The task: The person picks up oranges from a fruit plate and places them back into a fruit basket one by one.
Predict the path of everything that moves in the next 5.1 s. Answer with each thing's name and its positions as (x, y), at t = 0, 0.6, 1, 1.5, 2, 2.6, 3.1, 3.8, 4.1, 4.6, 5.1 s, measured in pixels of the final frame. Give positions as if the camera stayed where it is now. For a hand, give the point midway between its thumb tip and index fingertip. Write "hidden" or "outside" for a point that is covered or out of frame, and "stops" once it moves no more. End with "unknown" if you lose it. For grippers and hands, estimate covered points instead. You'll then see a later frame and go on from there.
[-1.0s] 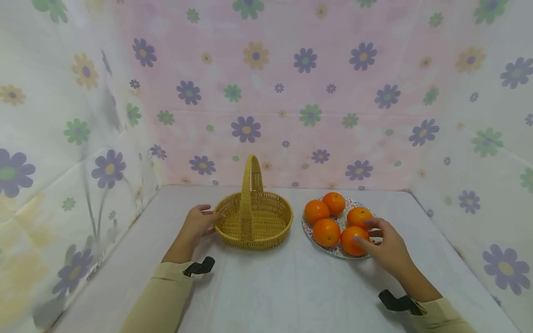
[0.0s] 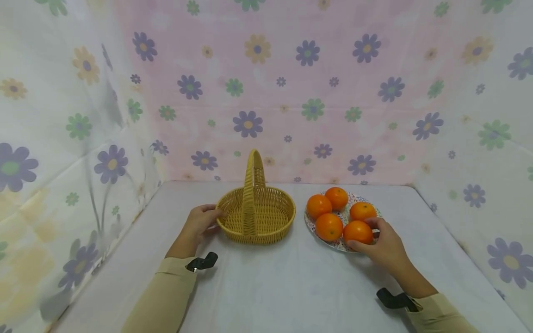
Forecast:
orange: (358, 235) (361, 232) (361, 231) (361, 229) (359, 222) (348, 210) (335, 200) (317, 195) (308, 201) (298, 208) (291, 212)
right hand: (351, 231) (355, 228) (354, 225) (353, 225) (353, 219) (341, 208) (328, 198) (310, 193) (301, 198) (290, 206) (283, 210)

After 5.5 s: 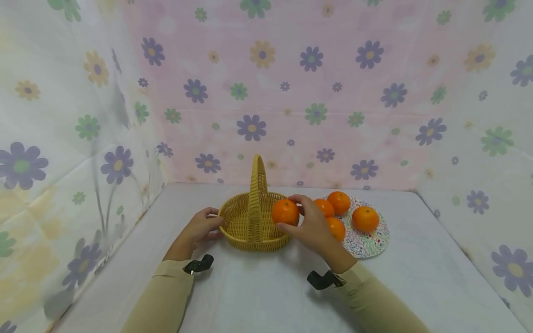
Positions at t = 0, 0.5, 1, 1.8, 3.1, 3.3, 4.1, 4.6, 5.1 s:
orange: (286, 214) (276, 214) (274, 218) (272, 222) (271, 225) stops
right hand: (277, 211) (269, 212) (266, 217) (265, 221) (265, 223) (265, 224) (266, 222) (271, 214) (284, 205)

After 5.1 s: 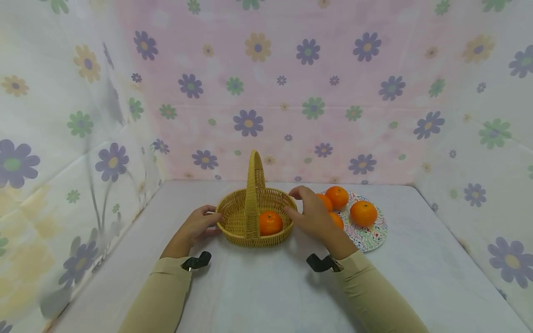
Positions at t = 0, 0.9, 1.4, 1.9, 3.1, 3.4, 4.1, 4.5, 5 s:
right hand: (282, 201) (311, 188) (330, 184) (348, 183) (354, 203) (354, 204) (354, 208) (355, 210) (357, 212)

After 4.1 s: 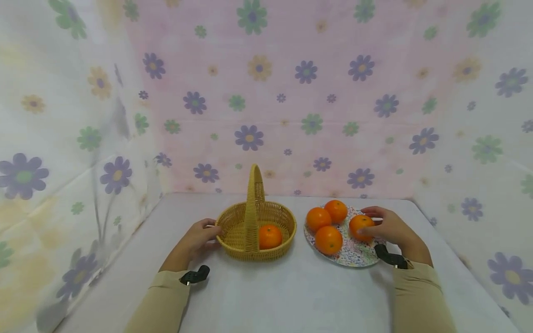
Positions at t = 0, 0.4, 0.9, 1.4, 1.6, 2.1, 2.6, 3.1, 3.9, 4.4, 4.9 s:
orange: (362, 228) (363, 228) (362, 227) (361, 223) (360, 220) (354, 213) (348, 208) (339, 204) (324, 202) (316, 205) (306, 209)
right hand: (353, 220) (354, 223) (355, 225) (355, 219) (354, 216) (348, 209) (342, 204) (335, 199) (320, 199) (312, 201) (300, 206)

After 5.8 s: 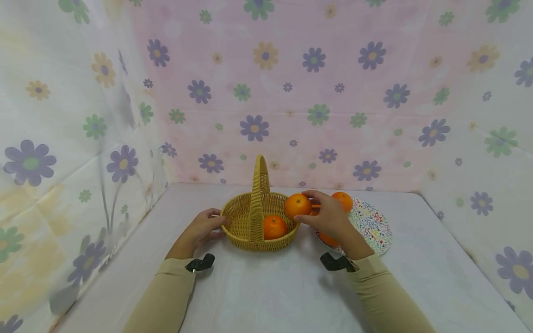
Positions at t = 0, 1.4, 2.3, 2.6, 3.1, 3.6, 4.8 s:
orange: (298, 207) (288, 213) (281, 220) (278, 222) (276, 224) (275, 226) (273, 229)
right hand: (293, 206) (282, 212) (275, 219) (272, 220) (271, 222) (270, 224) (272, 228)

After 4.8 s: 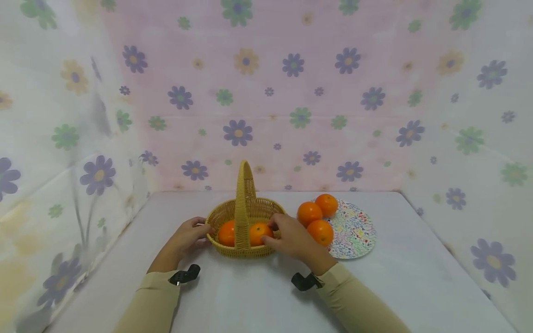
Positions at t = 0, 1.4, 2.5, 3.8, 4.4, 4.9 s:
right hand: (260, 233) (279, 212) (316, 194) (322, 201) (319, 205) (324, 203)

